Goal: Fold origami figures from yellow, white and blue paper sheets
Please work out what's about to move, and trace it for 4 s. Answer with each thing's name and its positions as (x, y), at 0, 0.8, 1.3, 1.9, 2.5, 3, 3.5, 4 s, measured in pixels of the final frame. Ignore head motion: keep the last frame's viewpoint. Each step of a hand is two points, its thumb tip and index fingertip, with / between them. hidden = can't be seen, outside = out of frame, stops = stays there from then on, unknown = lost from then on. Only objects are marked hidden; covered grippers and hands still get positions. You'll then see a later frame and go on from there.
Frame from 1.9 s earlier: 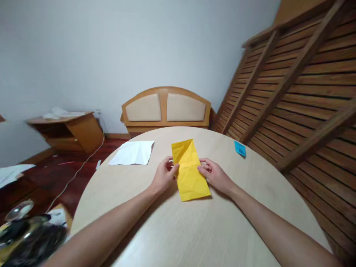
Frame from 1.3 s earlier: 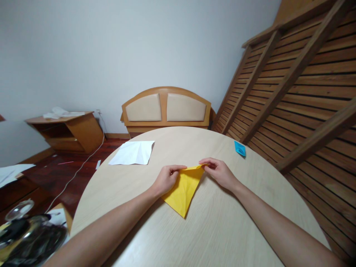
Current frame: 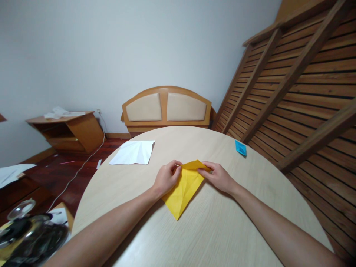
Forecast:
yellow paper sheet: (184, 187) (186, 184) (185, 186) (185, 189) (191, 207) (192, 197) (190, 177) (191, 177)
left hand: (180, 167)/(183, 167) (179, 167)/(186, 160) (180, 170)/(188, 167) (183, 170)/(187, 169) (193, 181)/(193, 184) (189, 174)/(191, 176) (182, 164)/(184, 163) (183, 168)/(187, 164)
right hand: (197, 170)/(192, 167) (206, 166)/(198, 164) (207, 169)/(199, 168) (200, 171)/(197, 171) (194, 179)/(196, 184) (207, 163)/(216, 172) (190, 180)/(188, 165) (189, 185)/(187, 162)

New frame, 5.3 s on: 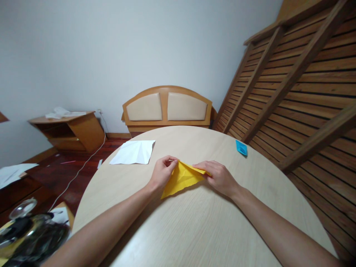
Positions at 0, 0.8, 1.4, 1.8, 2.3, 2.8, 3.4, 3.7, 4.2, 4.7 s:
yellow paper sheet: (182, 179) (183, 182) (187, 191) (187, 185) (190, 187) (192, 190) (189, 184) (186, 185) (187, 188) (188, 184)
left hand: (180, 160)/(179, 162) (183, 163)/(182, 164) (190, 173)/(189, 175) (185, 168)/(184, 172) (186, 170)/(181, 172) (189, 172)/(186, 174) (186, 168)/(182, 171) (181, 169)/(179, 169) (188, 179)/(190, 171) (191, 184)/(192, 172)
right hand: (204, 172)/(191, 168) (202, 180)/(189, 179) (190, 175)/(189, 177) (196, 170)/(193, 172) (201, 169)/(201, 171) (199, 171)/(198, 174) (201, 168)/(210, 178) (201, 174)/(199, 169) (197, 187)/(191, 177) (199, 184)/(194, 180)

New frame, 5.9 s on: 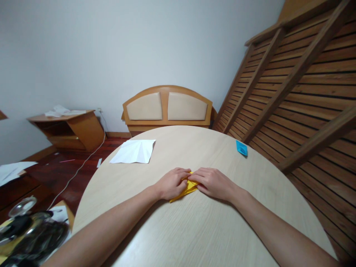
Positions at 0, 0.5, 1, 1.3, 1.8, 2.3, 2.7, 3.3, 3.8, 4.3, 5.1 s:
yellow paper sheet: (189, 187) (195, 180) (196, 179) (198, 179) (200, 182) (200, 183) (199, 185) (201, 184) (202, 182) (193, 172) (195, 196)
left hand: (187, 182)/(194, 177) (192, 180)/(192, 166) (187, 170)/(188, 165) (184, 166)/(187, 166) (185, 166)/(185, 167) (184, 167)/(184, 167) (186, 166)/(185, 168) (184, 166)/(184, 171) (191, 169)/(187, 171) (184, 163)/(181, 165) (193, 176)/(190, 181)
right hand: (197, 184)/(189, 181) (203, 171)/(193, 167) (202, 168)/(195, 165) (205, 166)/(199, 165) (204, 167)/(201, 167) (206, 170)/(200, 170) (207, 173)/(200, 175) (209, 169)/(201, 169) (203, 168)/(201, 165) (199, 169)/(199, 159) (191, 174)/(192, 177)

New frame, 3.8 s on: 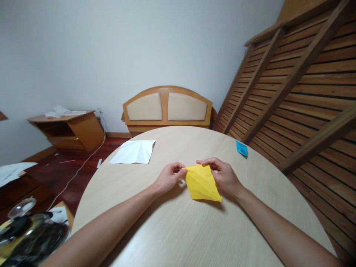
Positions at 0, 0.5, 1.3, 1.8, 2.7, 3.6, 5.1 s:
yellow paper sheet: (201, 183) (193, 173) (195, 197) (197, 196) (194, 180) (194, 182) (191, 176)
left hand: (190, 169)/(187, 172) (184, 164)/(181, 166) (193, 177)/(190, 182) (191, 175)/(189, 181) (184, 168)/(182, 168) (193, 196)/(195, 184) (187, 180)/(189, 179)
right hand: (203, 169)/(201, 165) (198, 169)/(199, 160) (191, 174)/(192, 178) (191, 174)/(192, 177) (197, 168)/(195, 169) (195, 178)/(191, 168) (196, 178)/(190, 179)

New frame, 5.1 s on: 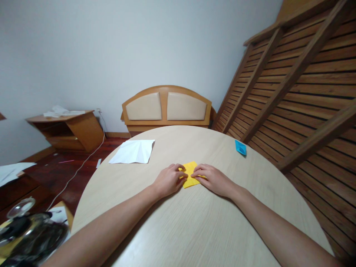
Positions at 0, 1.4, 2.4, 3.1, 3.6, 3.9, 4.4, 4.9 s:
yellow paper sheet: (190, 175) (191, 174) (193, 179) (195, 183) stops
left hand: (186, 179)/(188, 178) (187, 180)/(189, 174) (190, 196)/(193, 176) (191, 197)/(198, 182) (190, 197)/(197, 181) (189, 197)/(197, 183) (189, 190)/(198, 182) (188, 190)/(197, 182)
right hand: (195, 177)/(189, 178) (201, 189)/(197, 195) (208, 178)/(196, 175) (199, 179)/(197, 180) (196, 176)/(192, 168) (198, 173)/(193, 167) (191, 193)/(187, 167) (194, 179)/(195, 159)

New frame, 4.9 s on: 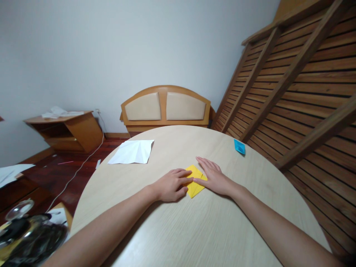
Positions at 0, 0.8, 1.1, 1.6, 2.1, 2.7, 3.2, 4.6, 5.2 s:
left hand: (187, 190)/(196, 182) (187, 190)/(196, 182) (187, 190)/(195, 181) (187, 191)/(194, 180) (188, 191)/(196, 181) (188, 191)/(195, 174) (188, 191)/(193, 172) (180, 179)/(186, 177) (181, 174)/(181, 172)
right hand: (193, 179)/(194, 159) (193, 170)/(195, 160) (200, 172)/(201, 162) (194, 187)/(191, 166) (192, 191)/(187, 169) (194, 174)/(191, 170) (199, 176)/(192, 172) (206, 179)/(202, 178) (197, 171)/(196, 170)

